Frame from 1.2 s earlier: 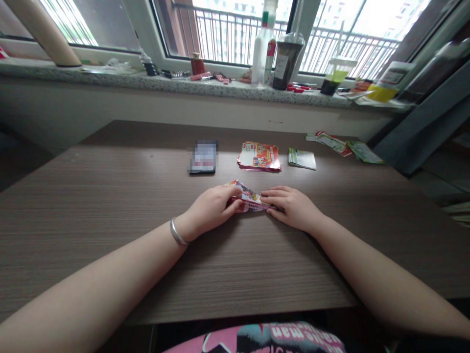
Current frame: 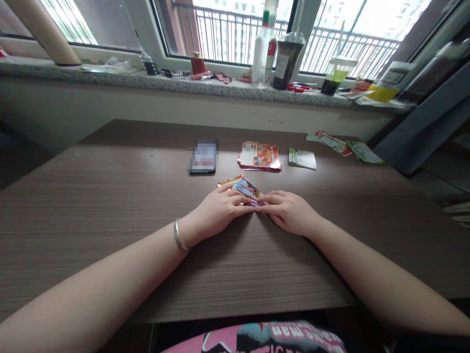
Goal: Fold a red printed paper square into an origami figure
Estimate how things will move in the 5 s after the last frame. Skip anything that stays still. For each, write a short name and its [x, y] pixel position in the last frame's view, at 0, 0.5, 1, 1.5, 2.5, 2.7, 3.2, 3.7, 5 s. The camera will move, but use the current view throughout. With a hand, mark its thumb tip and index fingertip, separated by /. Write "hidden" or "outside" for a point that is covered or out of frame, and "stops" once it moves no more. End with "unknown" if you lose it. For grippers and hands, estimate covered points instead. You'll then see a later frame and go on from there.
red printed paper square: [245, 190] [245, 187] [245, 189] [245, 188] [247, 190] [249, 195] [252, 205] stops
left hand: [246, 211]/[257, 210] [241, 207]/[251, 202] [235, 204]/[238, 205] [226, 203]/[226, 207] [244, 218]/[242, 213] [248, 228]/[251, 219] [243, 215]/[251, 199] [244, 217]/[250, 200] [242, 213]/[255, 202]
right hand: [268, 211]/[254, 211] [270, 207]/[261, 207] [279, 206]/[271, 208] [284, 207]/[276, 209] [269, 209]/[260, 203] [269, 209]/[261, 205] [270, 212]/[261, 208] [266, 211]/[255, 196] [268, 212]/[259, 203]

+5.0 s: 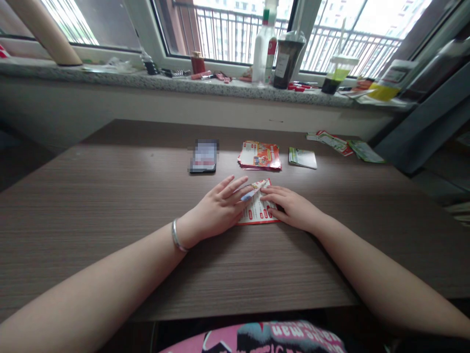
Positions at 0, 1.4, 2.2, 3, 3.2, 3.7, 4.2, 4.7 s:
red printed paper square: [256, 204] [252, 203] [249, 199] [246, 196] [246, 196] [248, 191] stops
left hand: [243, 213]/[256, 201] [243, 215]/[253, 199] [246, 220]/[251, 200] [248, 230]/[252, 202] [246, 234]/[254, 201] [247, 202]/[250, 208] [242, 199]/[237, 204] [238, 196]/[236, 196]
right hand: [269, 211]/[260, 202] [266, 216]/[258, 191] [271, 202]/[264, 183] [266, 213]/[262, 212] [268, 205]/[267, 207] [269, 205]/[267, 209] [268, 202]/[263, 200] [264, 205]/[255, 202]

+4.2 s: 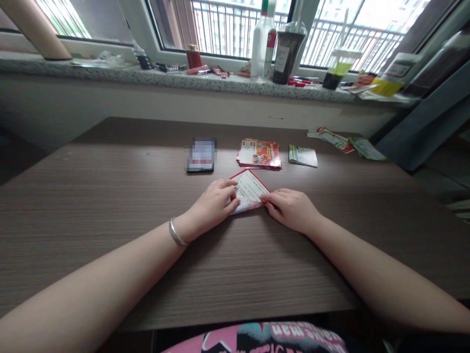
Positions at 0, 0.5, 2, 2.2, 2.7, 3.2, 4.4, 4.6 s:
left hand: [239, 200]/[235, 205] [235, 197]/[233, 197] [239, 206]/[250, 198] [238, 205]/[247, 197] [238, 204]/[245, 197] [238, 204]/[243, 198] [243, 212]/[251, 196] [246, 215]/[251, 198]

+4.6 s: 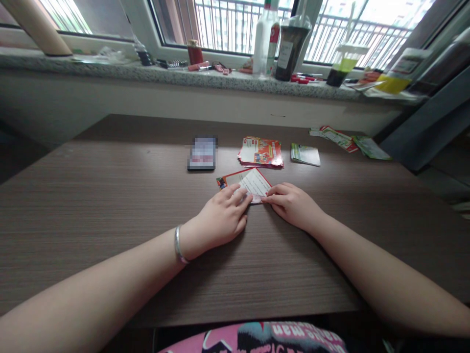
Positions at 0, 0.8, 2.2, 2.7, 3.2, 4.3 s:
right hand: [271, 202]/[261, 203] [268, 204]/[258, 205] [280, 206]/[273, 209] [285, 206]/[280, 210] [272, 207]/[261, 204] [264, 208]/[262, 209]

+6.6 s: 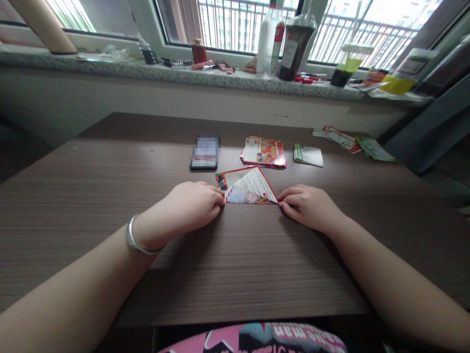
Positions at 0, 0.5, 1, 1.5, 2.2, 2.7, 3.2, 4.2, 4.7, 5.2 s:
red printed paper square: [248, 186] [248, 192] [247, 199] [250, 196] [256, 190] [262, 191] [267, 192] [273, 193] stops
left hand: [219, 205]/[222, 209] [234, 205]/[232, 194] [241, 213]/[238, 189] [243, 213]/[246, 191] [241, 210]/[244, 198] [242, 211]/[248, 194] [242, 213]/[252, 196] [244, 225]/[258, 200] [245, 228]/[260, 204] [245, 231]/[264, 209]
right hand: [282, 204]/[280, 209] [289, 190]/[285, 192] [275, 206]/[266, 201] [271, 214]/[260, 205] [271, 212]/[263, 204] [273, 212]/[273, 211] [272, 216]/[275, 216] [282, 191]/[283, 195] [283, 191]/[286, 195] [286, 190]/[289, 190]

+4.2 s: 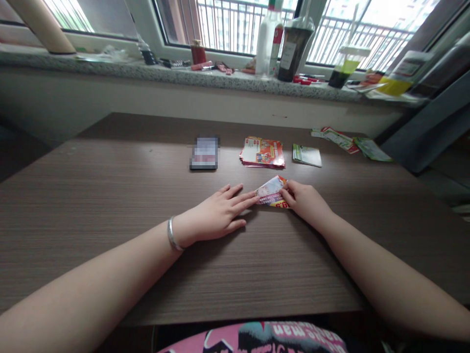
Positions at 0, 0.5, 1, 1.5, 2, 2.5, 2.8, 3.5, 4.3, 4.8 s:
left hand: [245, 223]/[259, 199] [247, 226]/[261, 203] [247, 229]/[265, 207] [249, 230]/[266, 208] [247, 225]/[261, 210] [250, 223]/[259, 211] [250, 221]/[259, 210] [247, 215]/[254, 208] [249, 218]/[263, 205] [251, 219]/[260, 209]
right hand: [281, 191]/[282, 194] [282, 191]/[285, 194] [286, 189]/[288, 190] [266, 203]/[267, 203] [265, 202]/[272, 204] [266, 201]/[271, 202] [266, 201]/[272, 203] [267, 202]/[274, 204] [266, 202]/[273, 204] [264, 202]/[270, 200]

